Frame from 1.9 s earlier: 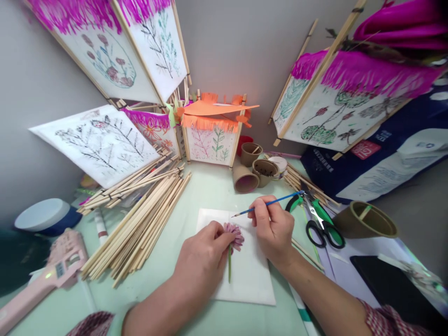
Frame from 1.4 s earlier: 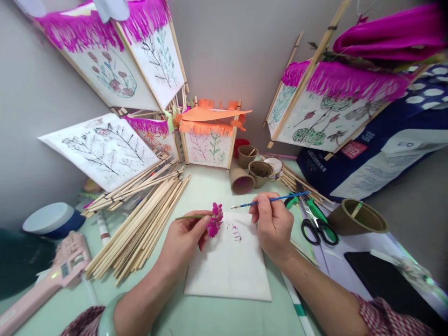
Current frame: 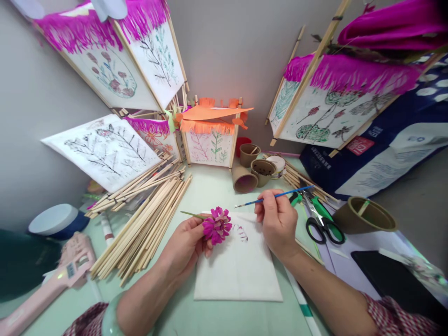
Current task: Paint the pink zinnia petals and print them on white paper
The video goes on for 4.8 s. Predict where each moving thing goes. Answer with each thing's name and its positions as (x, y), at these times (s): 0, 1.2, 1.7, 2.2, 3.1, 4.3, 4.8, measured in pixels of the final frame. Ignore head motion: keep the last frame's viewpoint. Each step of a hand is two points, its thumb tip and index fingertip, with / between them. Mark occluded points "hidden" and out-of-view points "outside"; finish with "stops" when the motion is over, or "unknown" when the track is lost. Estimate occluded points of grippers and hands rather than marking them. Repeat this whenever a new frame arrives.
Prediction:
thin blue paintbrush: (274, 196) (267, 200) (259, 203) (259, 202) (261, 200) (274, 188) (261, 188)
right hand: (267, 193)/(259, 200) (263, 195)/(253, 201) (252, 200)/(243, 205) (258, 195)/(249, 202) (257, 196)/(249, 202) (262, 184)/(263, 186) (249, 183)/(246, 180)

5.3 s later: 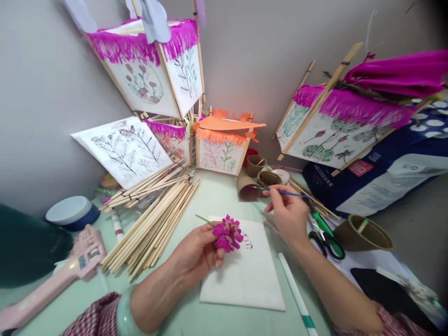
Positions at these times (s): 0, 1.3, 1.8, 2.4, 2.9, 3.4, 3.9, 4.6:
pink zinnia flower with green stem: (227, 234) (228, 235) (230, 237) (230, 236) (227, 230) (225, 228) stops
thin blue paintbrush: (282, 192) (273, 220) (279, 217) (280, 215) (278, 216) (276, 212) (276, 214) (279, 215)
left hand: (229, 230)/(227, 231) (233, 226)/(229, 230) (231, 230)/(227, 231) (229, 229)/(227, 228) (226, 228)/(224, 232) (225, 227)/(221, 236) (224, 225)/(218, 236) (222, 223)/(213, 240)
right hand: (271, 187)/(269, 189) (271, 216)/(268, 221) (275, 214)/(272, 218) (276, 213)/(272, 215) (275, 212)/(272, 215) (276, 210)/(274, 212) stops

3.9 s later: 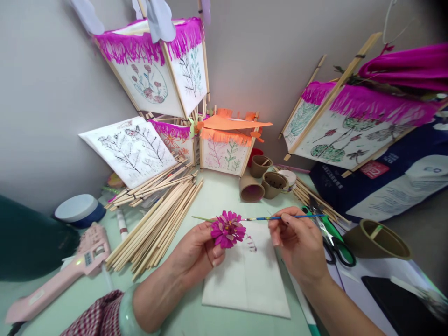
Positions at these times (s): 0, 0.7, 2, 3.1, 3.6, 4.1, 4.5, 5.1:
pink zinnia flower with green stem: (228, 230) (226, 227) (224, 226) (252, 248) (251, 247) stops
thin blue paintbrush: (282, 217) (286, 218) (281, 221) (292, 213) (290, 213) (285, 213) stops
left hand: (227, 227)/(221, 238) (225, 225)/(216, 242) (224, 226)/(215, 236) (241, 246)/(254, 240) (245, 245)/(251, 245) (245, 245)/(251, 243) (246, 246)/(251, 244) (243, 243)/(250, 244)

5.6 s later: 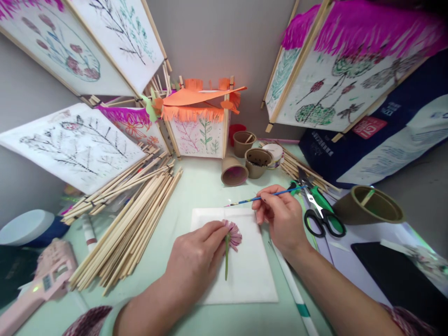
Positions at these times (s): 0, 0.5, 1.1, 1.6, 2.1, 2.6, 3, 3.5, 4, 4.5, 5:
pink zinnia flower with green stem: (231, 236) (229, 237) (224, 239) (223, 237) (222, 242) (226, 238) (222, 240) (224, 241) (227, 239) (177, 213) (184, 217)
thin blue paintbrush: (262, 197) (250, 219) (239, 238) (251, 232) (236, 247) (255, 244) (245, 259) (274, 249) (285, 248) (284, 246) (279, 244)
left hand: (225, 237)/(232, 230) (219, 242)/(227, 226) (213, 242)/(218, 230) (214, 244)/(216, 225) (235, 277)/(223, 231) (228, 273)/(222, 230) (231, 300)/(226, 246) (213, 266)/(218, 235) (220, 235)/(230, 231) (178, 215)/(178, 217) (185, 221)/(187, 221)
right hand: (259, 192)/(262, 196) (239, 221)/(229, 219) (230, 238)/(221, 227) (242, 236)/(229, 223) (233, 260)/(218, 231) (249, 248)/(231, 220) (239, 266)/(221, 240) (267, 252)/(251, 225) (275, 247)/(263, 224) (272, 241)/(263, 223) (268, 241)/(257, 225)

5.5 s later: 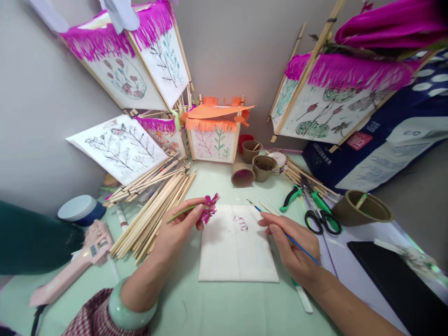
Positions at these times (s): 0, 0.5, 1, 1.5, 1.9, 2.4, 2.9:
pink zinnia flower with green stem: (208, 208) (221, 220) (238, 222) (238, 227) stops
thin blue paintbrush: (281, 230) (284, 229) (284, 228) (284, 227) (285, 227) (275, 227) (269, 232)
left hand: (206, 206)/(208, 201) (216, 221)/(230, 213) (230, 219)/(245, 216) (230, 226)/(240, 223) (234, 227)/(241, 226) (236, 230)/(239, 229) (235, 230)/(238, 229)
right hand: (274, 228)/(262, 215) (275, 226)/(263, 216) (277, 224)/(264, 215) (276, 223)/(263, 213) (274, 223)/(263, 212) (268, 228)/(256, 216) (262, 233)/(248, 221)

